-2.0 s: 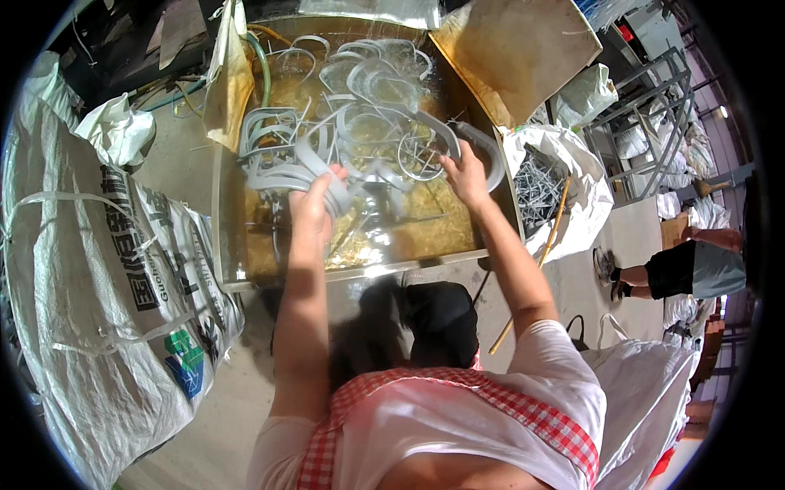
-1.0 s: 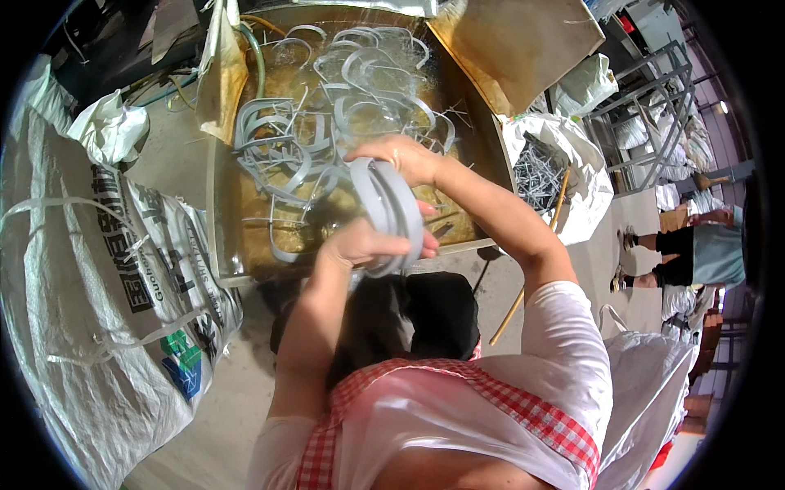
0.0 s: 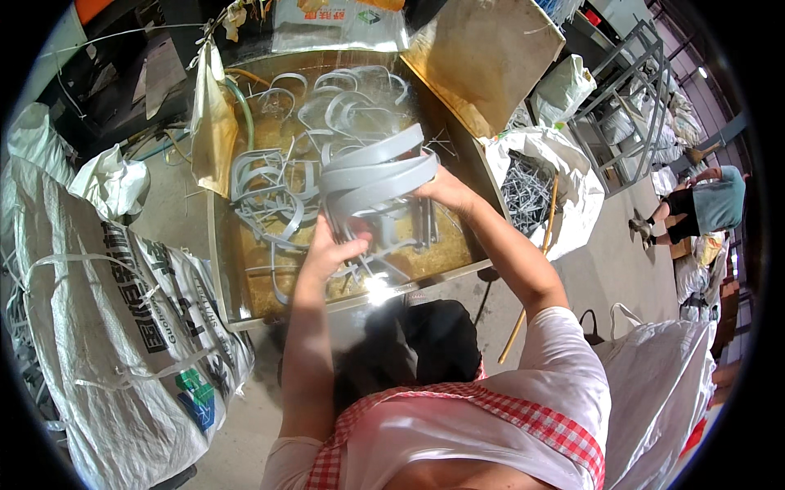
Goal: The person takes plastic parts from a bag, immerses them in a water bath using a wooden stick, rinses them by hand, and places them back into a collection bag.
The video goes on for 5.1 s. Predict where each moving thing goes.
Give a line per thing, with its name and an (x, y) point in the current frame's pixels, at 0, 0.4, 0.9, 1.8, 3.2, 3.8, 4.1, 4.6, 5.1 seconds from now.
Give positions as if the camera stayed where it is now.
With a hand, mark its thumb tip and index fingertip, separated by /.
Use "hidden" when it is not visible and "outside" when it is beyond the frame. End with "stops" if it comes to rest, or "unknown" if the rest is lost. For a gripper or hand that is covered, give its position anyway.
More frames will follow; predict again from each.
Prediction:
bundle of curved grey plastic parts: (374, 178) (360, 166) (330, 179) (417, 201) (35, 354) hidden hidden hidden hidden
bundle of curved grey plastic parts: hidden hidden hidden hidden hidden hidden hidden (339, 213) (366, 201)
left hand: (362, 242)/(346, 207) (339, 231)/(339, 206) (330, 223)/(317, 211) (379, 260)/(348, 209) unknown
right hand: (403, 189)/(396, 161) (425, 149)/(391, 161) (385, 188)/(372, 197) (398, 198)/(392, 173) (184, 483)/outside (385, 259)/(386, 243) (363, 243)/(394, 216) (356, 235)/(358, 226) (384, 227)/(385, 217)

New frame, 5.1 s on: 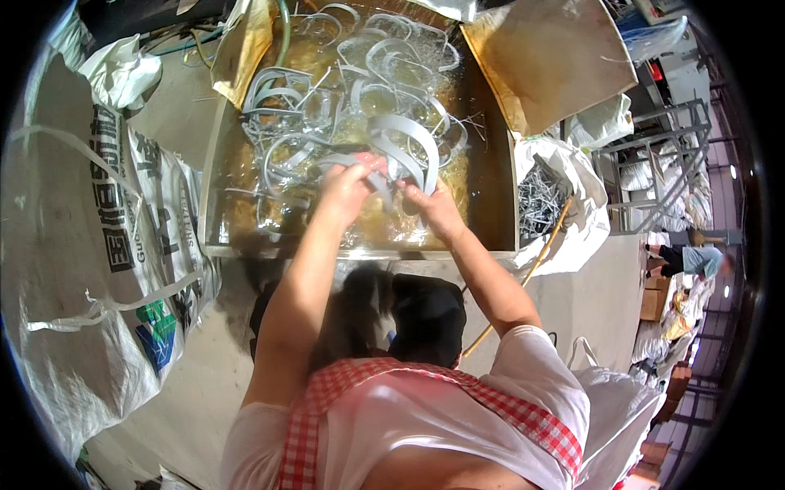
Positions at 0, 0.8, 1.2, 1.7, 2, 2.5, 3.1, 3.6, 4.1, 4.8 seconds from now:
bundle of curved grey plastic parts: (395, 153) (381, 147) (301, 152) (297, 162) (290, 151) (388, 173) (304, 151) (248, 160) (255, 145) (365, 170)
left hand: (366, 163)/(369, 155) (359, 166)/(347, 142) (334, 155)/(328, 150) (320, 158)/(315, 142) (280, 147)/(285, 131) (402, 217)/(390, 212) (341, 161)/(333, 145) (245, 144)/(243, 131) (298, 147)/(288, 131) (382, 231)/(390, 185)
right hand: (405, 187)/(408, 177) (433, 173)/(426, 170) (456, 145)/(444, 143) (385, 217)/(380, 193) (358, 222)/(359, 216) (474, 131)/(462, 142) (366, 125)/(363, 121) (292, 240)/(284, 231) (398, 188)/(394, 183) (365, 139)/(359, 105)

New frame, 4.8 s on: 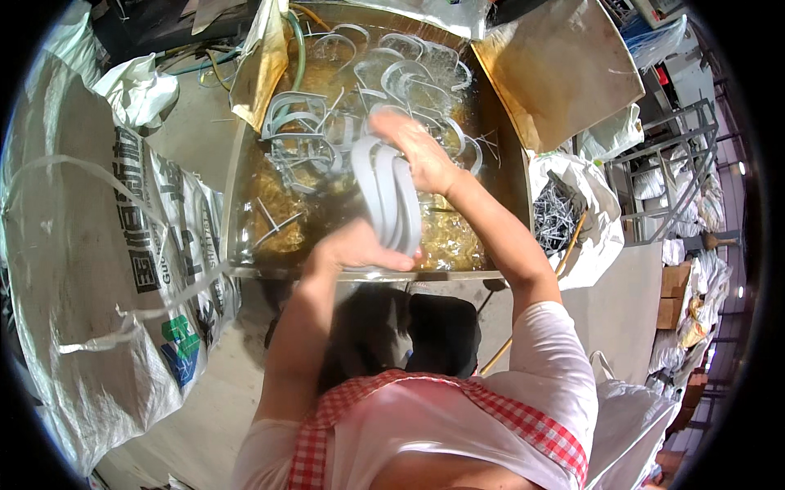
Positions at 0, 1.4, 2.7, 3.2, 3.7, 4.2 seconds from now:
bundle of curved grey plastic parts: (388, 196) (342, 135) (409, 154) outside hidden hidden
left hand: (404, 256)/(412, 210) (344, 178)/(335, 171) (374, 205)/(362, 198) unknown
right hand: (387, 165)/(380, 131) (440, 160)/(388, 160) (484, 226)/(501, 183) (490, 18)/outside unknown

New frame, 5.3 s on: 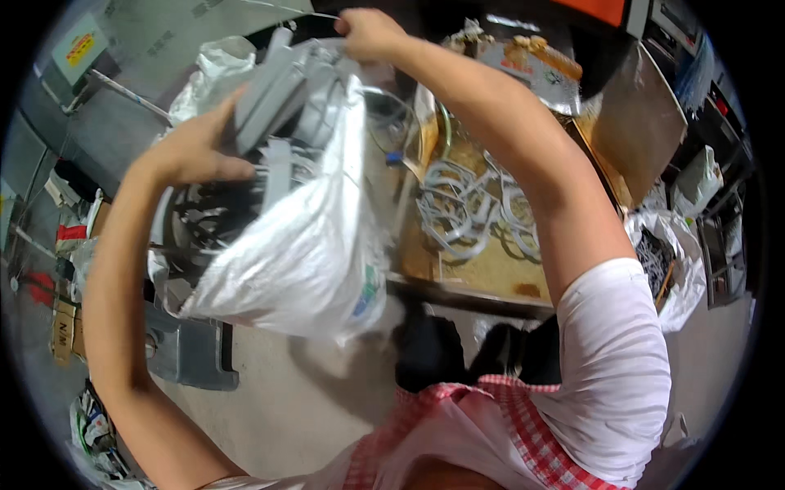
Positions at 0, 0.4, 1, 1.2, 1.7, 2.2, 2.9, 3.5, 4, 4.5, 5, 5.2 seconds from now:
bundle of curved grey plastic parts: (285, 98) (324, 142) hidden hidden hidden hidden hidden hidden hidden hidden hidden hidden
bundle of curved grey plastic parts: hidden hidden hidden hidden (502, 235) (469, 208) (447, 204) (501, 245) (501, 273) (500, 295) stops
left hand: (234, 177)/(229, 89) (316, 297)/(260, 188) (504, 238)/(502, 234) (500, 237)/(499, 233) (500, 239)/(492, 235) (480, 221)/(477, 221) (458, 220)/(455, 222) (516, 263)/(511, 248) (514, 302)/(515, 295) (523, 320)/(521, 319) (521, 321)/(521, 323) (520, 317)/(520, 316)
right hand: (332, 42)/(334, 37) (474, 168)/(472, 159) (457, 258)/(451, 244) (447, 251)/(439, 245) (499, 250)/(502, 251) (524, 228)/(521, 232) (505, 234)/(510, 236) (527, 221)/(524, 227) (473, 214)/(474, 222) (438, 243)/(457, 230) (454, 236)/(462, 235) (459, 235)/(458, 237)

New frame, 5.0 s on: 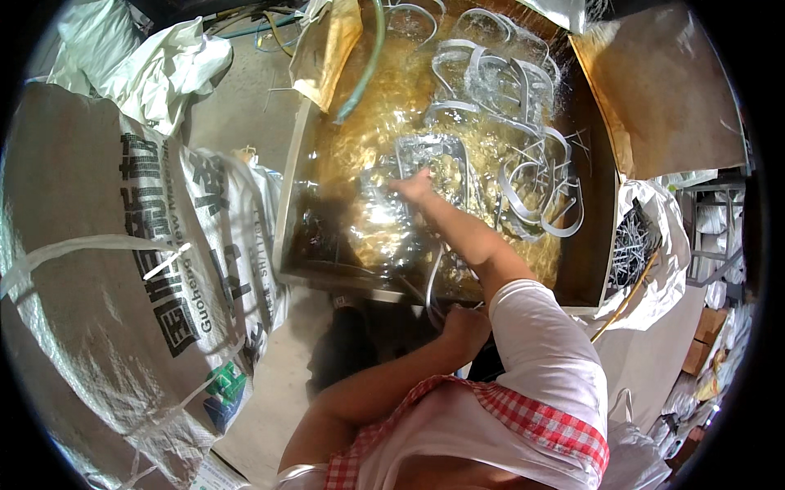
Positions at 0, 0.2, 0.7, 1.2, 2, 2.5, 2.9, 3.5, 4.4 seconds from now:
bundle of curved grey plastic parts: (451, 282) (452, 281) (464, 252) (420, 206) (499, 228) (504, 233) (492, 247) (481, 156) (444, 144)
left hand: (476, 331)/(475, 329) (476, 327)/(475, 323) (464, 286)/(456, 269) (445, 200)/(433, 176) (518, 278)/(518, 232) (525, 314)/(522, 251) (489, 289)/(502, 234) (473, 211)/(405, 153) (421, 203)/(400, 180)
right hand: (392, 181)/(405, 175) (400, 179)/(400, 180) (549, 131)/(541, 122) (575, 183)/(576, 175) (512, 194)/(497, 136) (498, 197)/(488, 168) (490, 229)/(482, 199) (504, 160)/(496, 155) (559, 250)/(500, 163)

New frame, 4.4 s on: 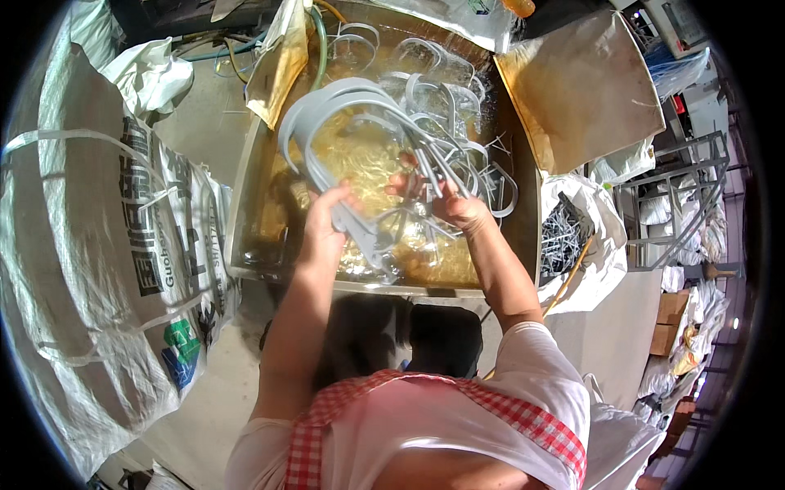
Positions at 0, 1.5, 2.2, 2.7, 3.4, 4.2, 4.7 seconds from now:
bundle of curved grey plastic parts: (362, 141) (530, 85) hidden hidden hidden hidden hidden
right hand: (457, 207)/(407, 153) (535, 139)/(515, 70) unknown

